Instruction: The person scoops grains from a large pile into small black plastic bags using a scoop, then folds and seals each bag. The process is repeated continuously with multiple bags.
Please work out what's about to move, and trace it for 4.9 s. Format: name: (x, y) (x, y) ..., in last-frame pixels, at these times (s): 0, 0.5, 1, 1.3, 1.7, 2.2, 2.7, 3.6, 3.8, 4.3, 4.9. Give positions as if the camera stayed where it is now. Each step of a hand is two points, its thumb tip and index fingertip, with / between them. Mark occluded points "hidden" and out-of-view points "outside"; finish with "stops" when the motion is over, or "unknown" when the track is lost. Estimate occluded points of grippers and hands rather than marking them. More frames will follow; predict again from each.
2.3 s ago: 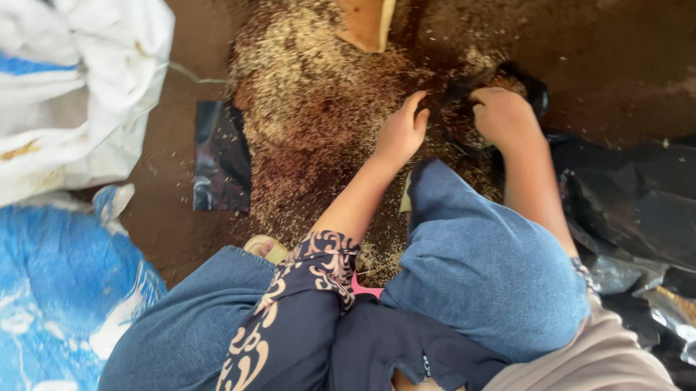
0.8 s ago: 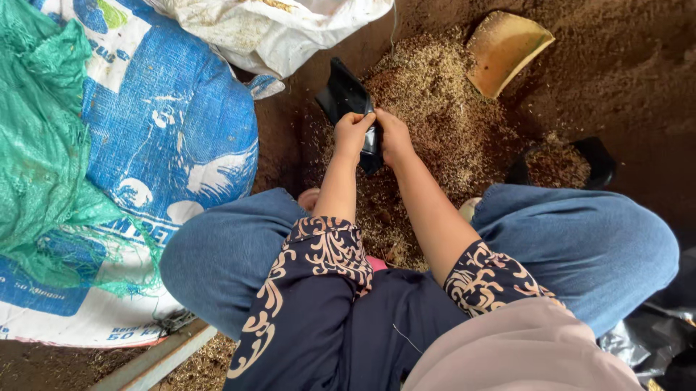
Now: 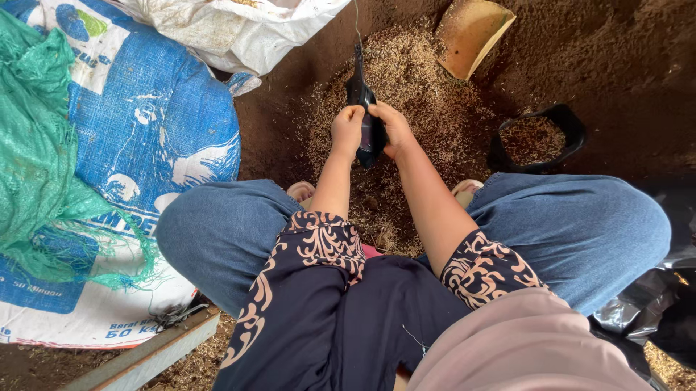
black plastic bag: (365, 109) (368, 106) (404, 65) (390, 70) (379, 75) (376, 109) (381, 111) (386, 83) (376, 80) (375, 89) (377, 87)
flat black plastic bag: (361, 109) (359, 110) (316, 100) (308, 107) (316, 117) stops
left hand: (362, 110)/(365, 111) (339, 111)/(338, 114) (296, 103)/(297, 107) (291, 97)/(284, 88) (396, 99)/(385, 83) (372, 88)/(372, 95) (350, 85)/(368, 105) (373, 88)/(380, 92) (375, 91)/(379, 90) (376, 84)/(378, 84) (370, 89)/(370, 91)
right hand: (375, 106)/(367, 103) (383, 106)/(377, 101) (435, 85)/(430, 77) (418, 79)/(413, 68) (413, 61)/(385, 62) (378, 93)/(378, 90) (379, 95)/(379, 94) (389, 82)/(390, 84) (386, 85)/(386, 87) stops

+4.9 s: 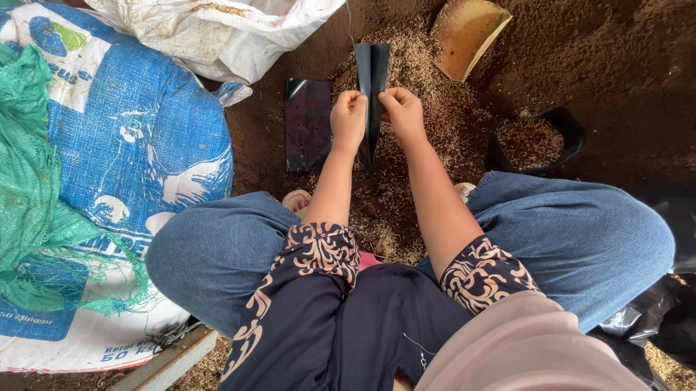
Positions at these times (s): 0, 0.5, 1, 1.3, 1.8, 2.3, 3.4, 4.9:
black plastic bag: (371, 96) (371, 85) (389, 62) (399, 86) (378, 89) (376, 91) (371, 94) (379, 128)
left hand: (363, 95)/(363, 97) (342, 88)/(342, 89) (361, 107)/(352, 108) (370, 130)/(372, 117) (365, 100)/(362, 106) (374, 100)/(372, 90) (358, 98)/(358, 99) (367, 97)/(362, 101)
right hand: (383, 93)/(382, 97) (371, 120)/(373, 121) (389, 105)/(391, 99) (412, 86)/(411, 78) (390, 120)/(373, 121) (380, 93)/(378, 92) (390, 97)/(388, 100) (408, 87)/(408, 102)

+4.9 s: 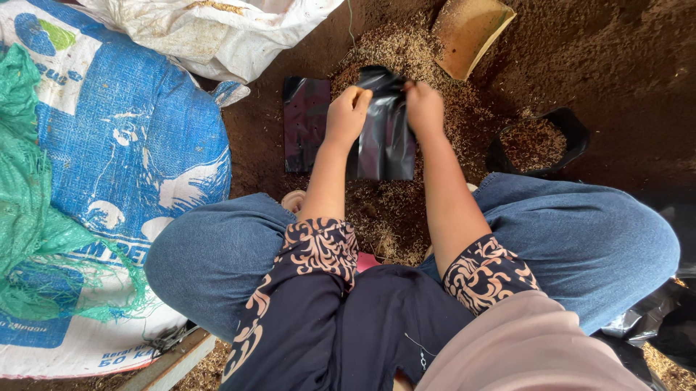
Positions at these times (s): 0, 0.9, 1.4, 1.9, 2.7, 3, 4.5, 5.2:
black plastic bag: (382, 125) (383, 93) (387, 95) (373, 111) (379, 122) (369, 116) (383, 31) (383, 31)
curved yellow scoop: (472, 35) (472, 35) (472, 35) (472, 35) (472, 35) (472, 35) (472, 35) (467, 55)
left hand: (370, 93)/(365, 96) (373, 103)/(368, 101) (336, 105)/(333, 100) (351, 109)/(349, 107) (354, 126)/(336, 97) (337, 110)/(334, 109) (362, 106)/(345, 98) (364, 95)/(340, 92)
right hand: (412, 82)/(412, 97) (391, 103)/(393, 84) (439, 93)/(437, 90) (383, 93)/(417, 76) (418, 116)/(415, 106) (413, 119)/(411, 107) (436, 48)/(449, 56) (504, 67)/(503, 45)

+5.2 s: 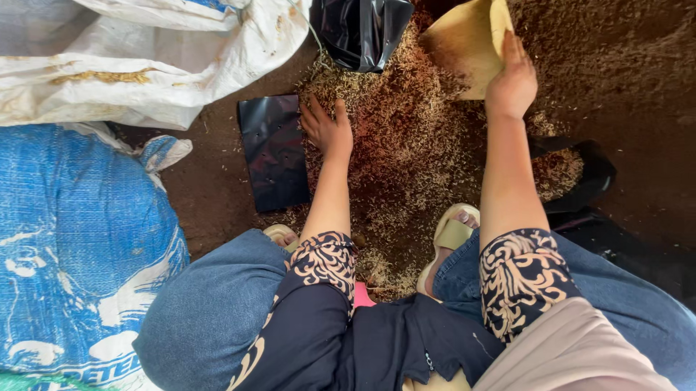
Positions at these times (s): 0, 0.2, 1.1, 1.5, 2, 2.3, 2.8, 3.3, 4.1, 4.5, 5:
black plastic bag: (361, 33) (361, 33) (361, 33) (361, 33) (361, 33) (361, 33) (371, 82) (347, 122) (389, 103) (373, 123) (361, 117)
curved yellow scoop: (470, 49) (456, 64) (445, 103) (444, 106) (442, 105) (444, 97) (444, 97) (442, 110) (439, 111) (406, 95) (457, 65)
left hand: (342, 102)/(312, 95) (350, 98)/(321, 92) (414, 112)/(392, 90) (375, 94)/(362, 83) (251, 132)/(249, 129) (307, 108)/(322, 114) (356, 92)/(330, 81) (315, 114)/(307, 113) (384, 116)/(383, 104) (358, 126)/(355, 108) (338, 125)/(330, 110)
right hand: (516, 60)/(516, 30) (495, 85)/(489, 63) (439, 108)/(460, 96) (446, 102)/(459, 94) (444, 97)/(465, 94) (375, 37)/(410, 20) (399, 89)/(422, 65) (443, 109)/(460, 96) (456, 103)/(468, 94) (394, 105)/(447, 62) (448, 55)/(519, 19)

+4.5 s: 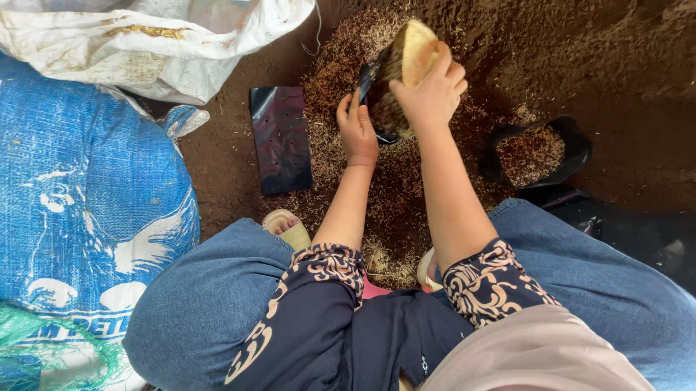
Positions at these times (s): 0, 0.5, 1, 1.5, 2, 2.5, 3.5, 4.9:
black plastic bag: (376, 100) (367, 93) (367, 98) (384, 99) (394, 90) (393, 81) (398, 91) (407, 92)
curved yellow scoop: (409, 71) (458, 41) stops
left hand: (362, 106)/(359, 90) (342, 105)/(335, 92) (338, 92)/(331, 100) (338, 81)/(328, 97) (358, 69)/(354, 86) (352, 114)/(352, 121) (368, 85)/(361, 104) (358, 124)/(355, 116)
right hand: (397, 86)/(446, 45) (447, 39)/(513, 6) (394, 85)/(400, 88) (432, 77)/(439, 83) (380, 95)/(392, 80) (389, 72)/(409, 83) (385, 86)/(380, 89) (408, 125)/(408, 128)

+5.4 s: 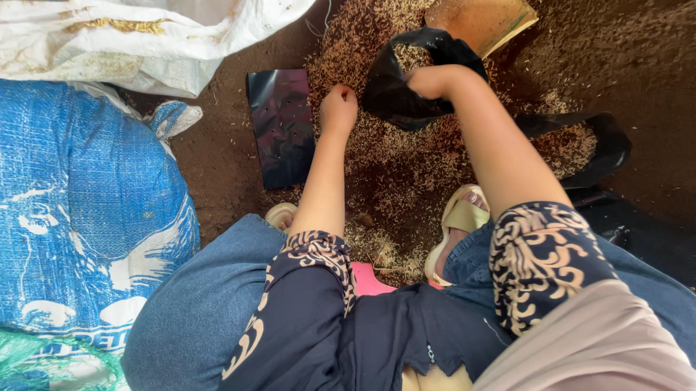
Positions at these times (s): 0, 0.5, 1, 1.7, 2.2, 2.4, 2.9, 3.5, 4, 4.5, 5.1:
black plastic bag: (415, 78) (421, 83) (414, 77) (424, 79) (416, 91) (413, 97) (411, 92) (387, 93) (407, 77) stops
left hand: (350, 94)/(348, 94) (413, 54)/(390, 19) (390, 50)/(380, 50) (391, 79)/(385, 85) (413, 94)/(409, 101) (371, 89)/(373, 110) (406, 73)/(372, 63) (346, 72)/(335, 73) (373, 10)/(371, 10) (391, 14)/outside outside
right hand: (411, 97)/(408, 97) (437, 58)/(440, 59) (455, 73)/(458, 81) (416, 106)/(410, 106) (432, 120)/(422, 106) (437, 111)/(431, 96) (435, 74)/(437, 69) (429, 76)/(440, 69) (494, 31)/(516, 36) (515, 55)/outside (480, 53)/(508, 10)

